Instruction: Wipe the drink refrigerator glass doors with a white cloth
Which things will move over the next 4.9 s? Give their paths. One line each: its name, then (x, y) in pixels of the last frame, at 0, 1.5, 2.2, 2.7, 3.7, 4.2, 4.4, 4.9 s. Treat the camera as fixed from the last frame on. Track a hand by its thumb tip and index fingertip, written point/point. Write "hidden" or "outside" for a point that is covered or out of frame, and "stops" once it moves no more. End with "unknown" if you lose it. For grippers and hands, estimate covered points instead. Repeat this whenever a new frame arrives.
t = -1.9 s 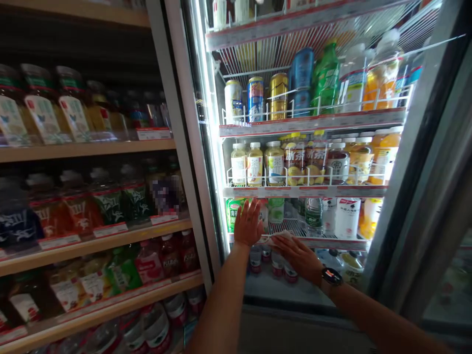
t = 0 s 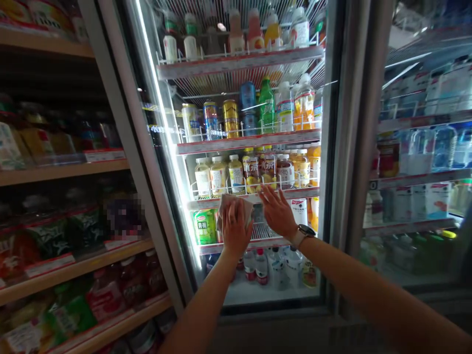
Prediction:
white cloth: (235, 210) (238, 243) (234, 206) (237, 229) (234, 228) (228, 241) (238, 236) (237, 214)
left hand: (249, 218)/(240, 202) (248, 247)/(253, 234) (244, 210)/(241, 196) (245, 235)/(243, 222) (242, 236)/(240, 223) (240, 239)/(241, 220) (241, 244)/(246, 230) (244, 226)/(247, 210)
right hand: (266, 208)/(257, 191) (261, 221)/(262, 205) (259, 227)/(263, 212) (257, 236)/(261, 221) unknown

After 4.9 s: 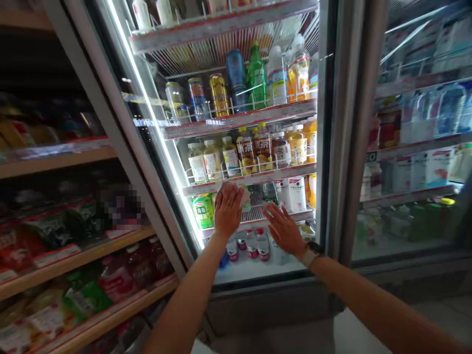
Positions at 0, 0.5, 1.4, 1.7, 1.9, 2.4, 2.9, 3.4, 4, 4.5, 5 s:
white cloth: (232, 196) (236, 200) (253, 231) (252, 210) (255, 210) (242, 205) (225, 241) (209, 221) (208, 198) (219, 237) (229, 245)
left hand: (240, 206)/(243, 190) (245, 208)/(244, 194) (261, 238)/(262, 225) (258, 222)/(263, 208) (264, 221)/(261, 204) (216, 234)/(208, 223) (217, 246)/(200, 232) (221, 257)/(206, 234) (230, 250)/(205, 228) (226, 239)/(205, 227) (220, 241)/(206, 229)
right hand: (270, 226)/(260, 212) (267, 211)/(267, 198) (272, 220)/(274, 206) (272, 220)/(274, 207) (272, 227)/(272, 214) (235, 220)/(235, 202) (229, 248)/(213, 246) (218, 223)/(200, 217) (219, 202)/(201, 194) (227, 236)/(211, 236) (237, 248)/(220, 247)

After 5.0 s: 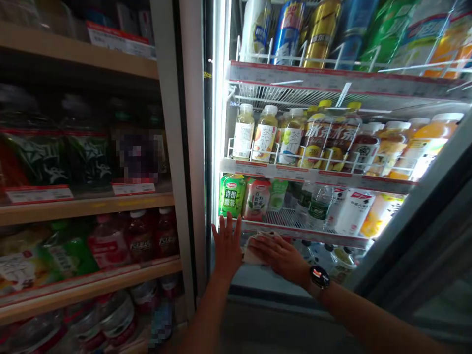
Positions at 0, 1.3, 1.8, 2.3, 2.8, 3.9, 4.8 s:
white cloth: (261, 249) (314, 191) (285, 241) (289, 245) (323, 193) (276, 247) (353, 217)
left hand: (245, 238)/(239, 219) (259, 248)/(238, 218) (270, 244)/(254, 218) (270, 243)/(256, 219) unknown
right hand: (269, 255)/(250, 248) (315, 205)/(308, 187) (293, 246)/(278, 239) (298, 252)/(283, 243) (327, 206)/(320, 187) (288, 257)/(269, 244) (351, 228)/(344, 211)

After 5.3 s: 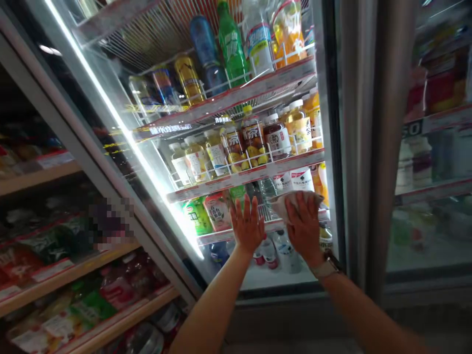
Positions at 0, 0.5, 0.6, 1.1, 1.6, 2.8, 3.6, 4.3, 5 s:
white cloth: (295, 206) (328, 209) (314, 214) (323, 210) (281, 225) (286, 221) (274, 235) (271, 219) (337, 214)
left hand: (258, 214)/(253, 198) (267, 226)/(257, 212) (266, 227)/(257, 211) (268, 229)/(257, 212) (259, 227)/(257, 213) (261, 226)/(257, 212) (252, 233)/(257, 218) (241, 232)/(232, 216) (244, 231)/(235, 215)
right hand: (288, 219)/(287, 201) (318, 221)/(330, 202) (297, 227)/(307, 209) (313, 222)/(316, 204) (277, 237)/(264, 223) (287, 233)/(276, 217) (269, 243)/(257, 231) (263, 234)/(258, 218) (320, 226)/(326, 208)

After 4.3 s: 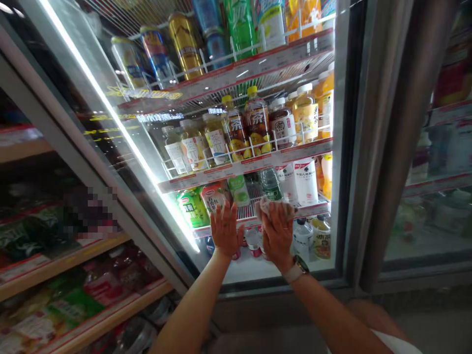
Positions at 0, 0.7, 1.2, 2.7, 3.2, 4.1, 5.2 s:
white cloth: (274, 210) (343, 206) (260, 223) (339, 199) (267, 215) (309, 205) (273, 212)
right hand: (265, 227)/(262, 210) (324, 218)/(331, 200) (253, 239)/(246, 225) (320, 213)/(326, 194) (260, 230)/(254, 215) (292, 217)/(299, 198) (269, 227)/(258, 215)

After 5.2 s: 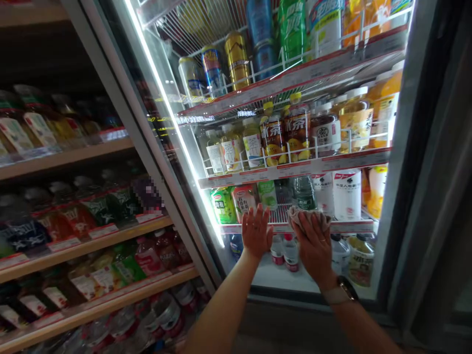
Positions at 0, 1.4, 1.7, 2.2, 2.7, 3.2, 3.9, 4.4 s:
white cloth: (308, 220) (304, 219) (301, 214) (301, 217) (288, 232) (292, 232) (289, 225) (401, 216)
right hand: (301, 235)/(293, 220) (301, 234)/(287, 219) (296, 229)/(282, 216) (297, 231)/(283, 222) (290, 243)/(278, 238) (293, 243)/(279, 237) (288, 234)/(274, 222) (373, 230)/(378, 210)

